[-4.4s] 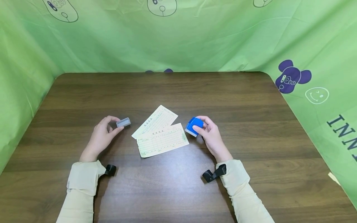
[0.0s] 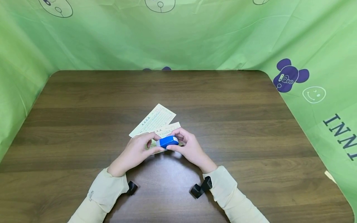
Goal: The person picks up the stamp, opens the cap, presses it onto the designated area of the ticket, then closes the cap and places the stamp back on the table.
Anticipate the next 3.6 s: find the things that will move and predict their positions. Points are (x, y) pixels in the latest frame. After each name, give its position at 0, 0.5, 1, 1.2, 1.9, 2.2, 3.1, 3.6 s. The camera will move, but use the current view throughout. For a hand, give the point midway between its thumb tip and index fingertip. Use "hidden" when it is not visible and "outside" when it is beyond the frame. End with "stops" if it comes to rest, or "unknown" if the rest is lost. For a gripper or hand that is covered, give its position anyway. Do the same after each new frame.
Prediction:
blue stamp: (168, 142) (169, 141) (169, 140) (174, 134) (201, 119) (202, 120) (205, 120) (193, 122)
left hand: (173, 147) (173, 146) (173, 144) (173, 141) (171, 142) (171, 143) (168, 138) (165, 135)
right hand: (178, 142) (177, 141) (178, 141) (183, 135) (210, 119) (212, 120) (217, 116) (203, 116)

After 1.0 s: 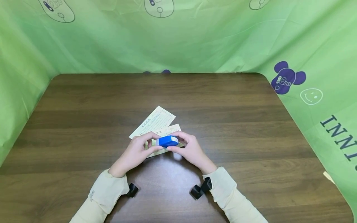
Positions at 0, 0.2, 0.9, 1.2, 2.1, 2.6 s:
blue stamp: (168, 141) (173, 135) (200, 121) (201, 121) (204, 122) (192, 124)
left hand: (172, 145) (172, 142) (171, 143) (171, 144) (168, 139) (165, 137)
right hand: (177, 142) (182, 136) (209, 121) (211, 121) (215, 118) (202, 118)

